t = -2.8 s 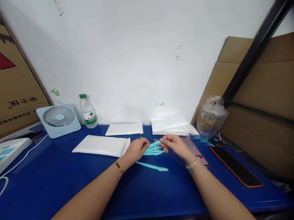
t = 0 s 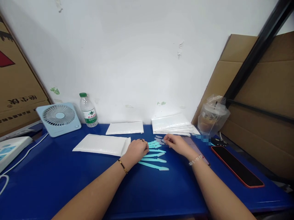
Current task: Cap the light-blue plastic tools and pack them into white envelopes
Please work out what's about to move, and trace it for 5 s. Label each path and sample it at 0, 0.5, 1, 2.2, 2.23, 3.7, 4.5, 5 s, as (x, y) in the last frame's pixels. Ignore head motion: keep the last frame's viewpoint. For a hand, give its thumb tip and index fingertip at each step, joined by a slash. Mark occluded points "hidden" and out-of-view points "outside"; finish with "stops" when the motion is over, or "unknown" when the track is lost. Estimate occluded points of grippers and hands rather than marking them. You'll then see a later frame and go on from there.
light-blue plastic tool: hidden (150, 146) (154, 149) (156, 158) stops
light-blue plastic tool: hidden hidden hidden (151, 150) (151, 150) (153, 156) (153, 156) hidden
left hand: (148, 150)/(147, 151) (146, 151)/(145, 152) (146, 150)/(146, 152) (145, 145)/(145, 147) (145, 145)/(145, 147) (144, 149)/(145, 150) (146, 146)/(145, 147) (144, 146)/(144, 143)
right hand: (166, 141)/(165, 142) (167, 145)/(168, 146) (167, 149)/(167, 150) (168, 143)/(166, 144) (168, 143)/(166, 144) (168, 142)/(164, 140) (162, 139)/(164, 142) (161, 139)/(157, 138)

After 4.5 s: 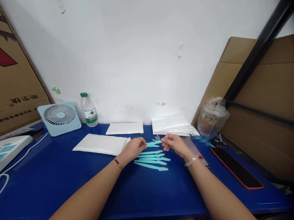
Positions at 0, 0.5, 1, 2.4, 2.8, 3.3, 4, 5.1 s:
light-blue plastic tool: (153, 144) (152, 152) hidden hidden hidden hidden hidden hidden
light-blue plastic tool: hidden hidden hidden (150, 149) (150, 150) (152, 140) (152, 151) hidden
left hand: (146, 146)/(145, 147) (144, 146)/(144, 143) (142, 144)/(142, 147) (145, 149)/(146, 149) (145, 149)/(144, 152) (145, 143)/(144, 145) (144, 147)/(145, 146) (148, 165)/(148, 148)
right hand: (162, 140)/(164, 143) (161, 140)/(157, 138) (165, 146)/(163, 145) (166, 141)/(163, 139) (165, 143)/(163, 141) (163, 136)/(165, 137) (165, 141)/(163, 141) (159, 168)/(153, 147)

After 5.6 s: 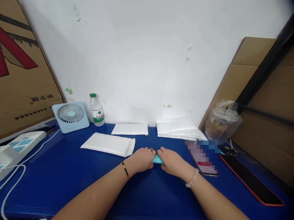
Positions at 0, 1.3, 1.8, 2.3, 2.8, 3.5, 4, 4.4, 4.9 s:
white padded envelope: (108, 145) (137, 146) (133, 135) (144, 148) (133, 150) (133, 126) stops
white padded envelope: (176, 125) (176, 125) (176, 125) (176, 125) (176, 125) (176, 125) (169, 119) (129, 183) (128, 144)
bunch of light-blue plastic tools: (157, 159) (157, 145) hidden hidden hidden hidden hidden hidden hidden
left hand: (152, 163)/(153, 158) (143, 155)/(150, 136) (141, 138)/(140, 121) (144, 153)/(148, 147) (125, 165)/(116, 146) (121, 174)/(115, 157) (128, 165)/(133, 157) (120, 156)/(131, 154) (140, 144)/(134, 135)
right hand: (163, 163)/(159, 157) (163, 142)/(157, 139) (136, 119)/(135, 112) (151, 142)/(151, 139) (153, 135)/(154, 139) (163, 121)/(168, 119) (179, 119)/(180, 116) outside (164, 163)/(157, 159)

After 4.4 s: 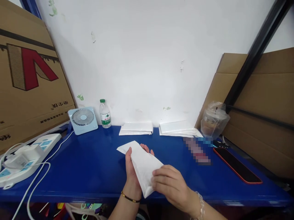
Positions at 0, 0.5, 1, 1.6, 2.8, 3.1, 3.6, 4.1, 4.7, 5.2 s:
white padded envelope: (142, 166) (142, 136) (151, 127) (117, 138) (113, 149) stops
bunch of light-blue plastic tools: hidden hidden (163, 157) (160, 150) (171, 156) (164, 153) stops
light-blue plastic tool: hidden hidden hidden hidden hidden (160, 150) (160, 150) (161, 149) (160, 144) (160, 144)
left hand: (133, 147)/(141, 146) (151, 135)/(144, 130) (161, 129)/(150, 121) (116, 136)/(112, 134) (175, 169)/(168, 148) (160, 145)/(159, 140) (153, 143)/(154, 140) (155, 148)/(155, 149) (161, 155)/(158, 153) (157, 146)/(154, 145)
right hand: (159, 188)/(152, 188) (167, 153)/(162, 150) (159, 145)/(158, 150) (167, 139)/(169, 145) (170, 138)/(169, 138) (166, 146)/(167, 145) (170, 144)/(170, 143) (168, 150)/(170, 149) (169, 155)/(170, 153) (171, 144)/(173, 145)

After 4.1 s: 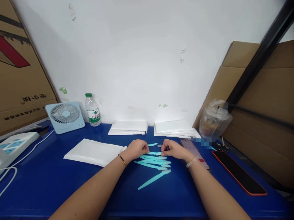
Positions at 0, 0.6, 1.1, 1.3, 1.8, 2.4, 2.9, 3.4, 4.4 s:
light-blue plastic tool: (153, 153) (153, 147) (153, 147) hidden hidden hidden hidden hidden hidden
light-blue plastic tool: hidden hidden (151, 162) (156, 158) (154, 151) hidden hidden hidden hidden
left hand: (147, 151)/(147, 153) (153, 161)/(150, 158) (149, 149)/(146, 148) (154, 160)/(149, 155) (149, 151)/(148, 153) (153, 156)/(151, 156) (150, 152)/(150, 148) (147, 149)/(147, 147) (153, 162)/(152, 157)
right hand: (162, 154)/(164, 153) (162, 161)/(163, 158) (166, 147)/(167, 148) (165, 152)/(166, 151) (163, 151)/(163, 153) (163, 157)/(165, 156) (165, 161)/(165, 158) (166, 148)/(167, 148) (163, 155)/(165, 156)

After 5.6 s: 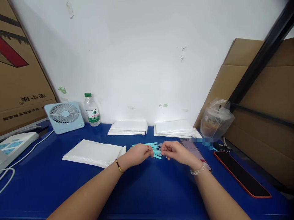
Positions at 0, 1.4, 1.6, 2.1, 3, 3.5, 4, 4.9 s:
light-blue plastic tool: hidden (153, 145) (154, 154) (152, 162) stops
light-blue plastic tool: hidden hidden hidden hidden (152, 147) (152, 147) (154, 154) (153, 158)
clear plastic cap: hidden hidden hidden (165, 150) (166, 145) (166, 144) hidden hidden
left hand: (151, 152)/(151, 158) (149, 145)/(150, 147) (152, 155)/(152, 156) (146, 155)/(146, 155) (146, 148)/(145, 149) (147, 147)/(145, 148) (149, 156)/(148, 157) (146, 145)/(145, 148)
right hand: (163, 152)/(164, 153) (159, 144)/(159, 146) (163, 146)/(163, 147) (172, 156)/(169, 155) (168, 144)/(171, 144) (168, 145)/(170, 145) (164, 150)/(164, 150) (167, 140)/(168, 144)

